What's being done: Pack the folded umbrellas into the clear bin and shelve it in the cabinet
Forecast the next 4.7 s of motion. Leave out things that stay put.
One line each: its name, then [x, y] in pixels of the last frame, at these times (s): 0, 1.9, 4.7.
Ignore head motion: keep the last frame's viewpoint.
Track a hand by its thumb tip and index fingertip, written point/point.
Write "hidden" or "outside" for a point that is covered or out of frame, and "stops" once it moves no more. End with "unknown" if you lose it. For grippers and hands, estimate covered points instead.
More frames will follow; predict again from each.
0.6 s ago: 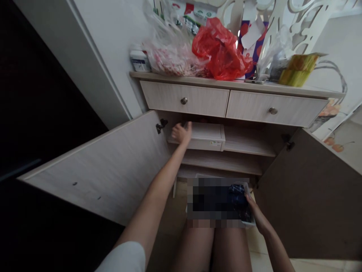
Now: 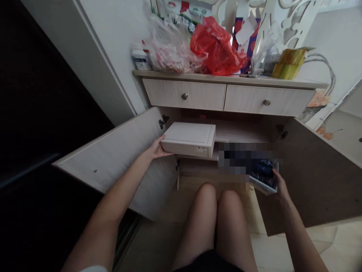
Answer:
left cabinet door: [127, 160] [127, 160] [148, 164]
right cabinet door: [314, 175] [314, 175] [286, 173]
white storage box: [189, 139] [219, 131] [219, 123]
left hand: [165, 137]/[170, 139] [201, 126]/[202, 133] [128, 185]/[128, 185]
right hand: [270, 170]/[266, 169] [247, 124]/[238, 127] [312, 199]/[306, 194]

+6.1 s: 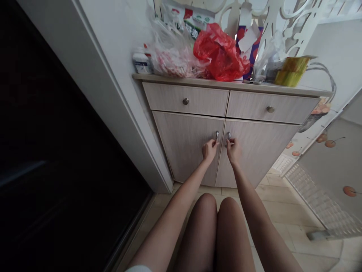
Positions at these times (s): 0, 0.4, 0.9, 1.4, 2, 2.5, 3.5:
left cabinet door: [189, 147] [190, 147] [190, 147] [189, 150] [189, 150] [189, 150] [185, 155]
right cabinet door: [257, 153] [258, 151] [258, 152] [258, 157] [258, 157] [258, 157] [266, 165]
left hand: [218, 143]/[217, 144] [218, 141]/[218, 142] [219, 141]/[218, 141] [211, 149]/[208, 145] [209, 151]/[207, 138] [215, 150]/[213, 138] [204, 163]/[203, 163]
right hand: [228, 139]/[228, 142] [227, 136]/[228, 140] [227, 136]/[227, 140] [229, 146]/[232, 141] [239, 156]/[242, 138] [233, 150]/[235, 139] [246, 171]/[246, 173]

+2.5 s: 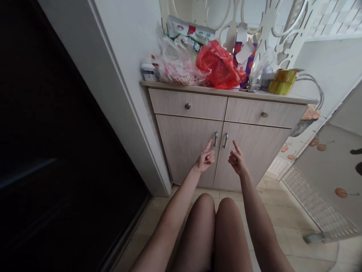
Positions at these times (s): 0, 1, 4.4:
left cabinet door: [189, 151] [186, 156] [113, 173]
right cabinet door: [253, 155] [260, 165] [287, 177]
white storage box: [221, 133] [221, 133] [188, 133]
left hand: [214, 151]/[212, 141] [203, 164]/[203, 164] [188, 137]/[185, 132]
right hand: [230, 152]/[232, 141] [243, 171]/[242, 173] unknown

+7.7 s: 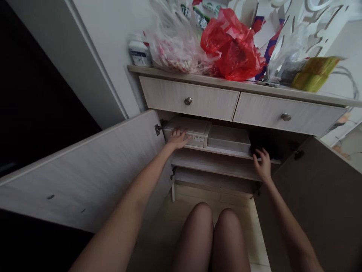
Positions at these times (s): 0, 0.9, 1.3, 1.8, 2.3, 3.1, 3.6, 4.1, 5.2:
left cabinet door: [93, 181] [121, 185] [179, 167] [189, 155] [190, 153] [188, 160] [188, 160] [188, 157] [143, 185]
right cabinet door: [317, 204] [292, 191] [281, 185] [267, 169] [265, 164] [270, 174] [270, 174] [269, 174] [314, 215]
left hand: [190, 136]/[186, 130] [69, 215]/[90, 208] [189, 188]/[189, 184] [220, 155]/[220, 157] [222, 150]/[222, 152] [209, 160]/[206, 176] [215, 139]/[217, 158] [224, 140]/[224, 144] [95, 210]/[116, 205]

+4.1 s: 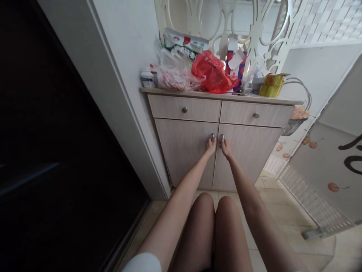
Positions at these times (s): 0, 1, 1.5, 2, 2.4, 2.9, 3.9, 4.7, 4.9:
left cabinet door: [187, 153] [153, 174] [142, 171] [128, 167] stops
right cabinet door: [247, 156] [283, 183] [288, 180] [296, 175] stops
clear plastic bin: [220, 139] [220, 139] [220, 139] [220, 139] [221, 139] [221, 150] [217, 194] stops
black patterned folded umbrella: [243, 142] [243, 142] [243, 142] [243, 142] [243, 142] [243, 142] [243, 142] [240, 143] [227, 169]
left hand: [215, 137]/[215, 141] [127, 183]/[136, 187] unknown
right hand: [223, 136]/[220, 142] [312, 195]/[301, 200] unknown

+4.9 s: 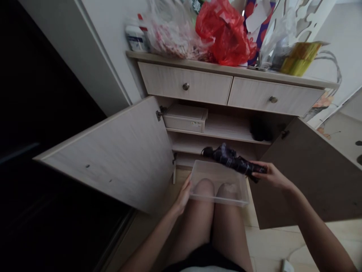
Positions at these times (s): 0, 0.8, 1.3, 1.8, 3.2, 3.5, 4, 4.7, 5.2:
black patterned folded umbrella: [233, 161] [214, 171] stops
navy folded umbrella: [257, 130] [257, 130] [257, 130] [259, 129] [217, 183] [217, 182] [217, 182] [215, 182] [214, 181]
dark speckled folded umbrella: [267, 133] [267, 133] [267, 133] [267, 133] [267, 133] [262, 127] [256, 134] [218, 191] [215, 192]
right hand: [251, 174]/[247, 164] [233, 176]/[229, 173] [249, 138]/[251, 139] [255, 136]/[257, 134] [254, 142]/[253, 139] [260, 136]/[263, 134] [260, 139]/[262, 137] [238, 195]/[229, 188] [231, 192]/[226, 187]

